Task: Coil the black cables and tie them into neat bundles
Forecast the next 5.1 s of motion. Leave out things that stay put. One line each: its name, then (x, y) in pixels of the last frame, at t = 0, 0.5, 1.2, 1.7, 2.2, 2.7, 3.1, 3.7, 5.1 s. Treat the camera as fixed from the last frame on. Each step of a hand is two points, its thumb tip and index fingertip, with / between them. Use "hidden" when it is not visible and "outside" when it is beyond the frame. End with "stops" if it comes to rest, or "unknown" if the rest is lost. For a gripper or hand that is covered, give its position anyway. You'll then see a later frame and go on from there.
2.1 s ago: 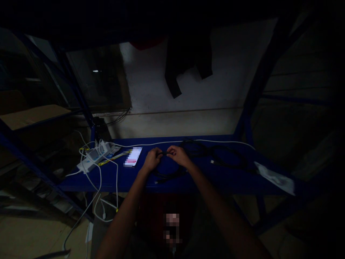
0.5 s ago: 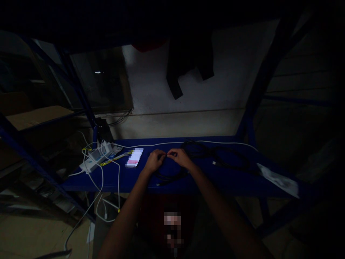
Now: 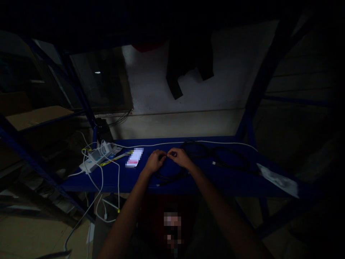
left hand: (165, 156)/(167, 155) (165, 156)/(167, 155) (167, 157)/(170, 156) (168, 158)/(171, 156) (167, 157)/(169, 156) (166, 155)/(167, 154) (170, 166)/(171, 164) (172, 175)/(171, 175) (166, 168)/(169, 170)

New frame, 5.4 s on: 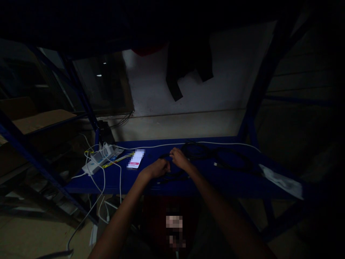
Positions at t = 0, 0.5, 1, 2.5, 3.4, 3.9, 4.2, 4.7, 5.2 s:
left hand: (167, 170)/(170, 172) (171, 170)/(173, 170) (170, 167)/(171, 169) (173, 172)/(173, 171) (170, 178)/(169, 173) stops
right hand: (172, 155)/(169, 156) (172, 155)/(170, 155) (173, 157)/(171, 154) (172, 172)/(173, 174) stops

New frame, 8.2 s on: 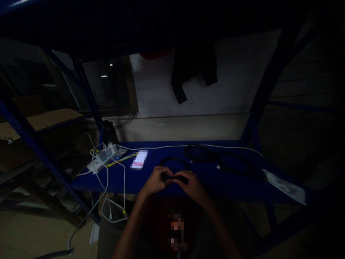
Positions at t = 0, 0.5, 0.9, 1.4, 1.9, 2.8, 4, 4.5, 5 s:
right hand: (174, 179)/(174, 177) (175, 180)/(175, 178) (179, 176)/(176, 171) (171, 161)/(172, 160) (172, 160)/(172, 162) (171, 158)/(173, 159) stops

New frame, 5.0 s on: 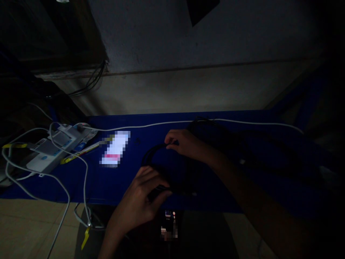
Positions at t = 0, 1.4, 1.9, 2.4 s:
left hand: (171, 192)/(171, 190) (163, 215)/(165, 209) (170, 210)/(165, 201) unknown

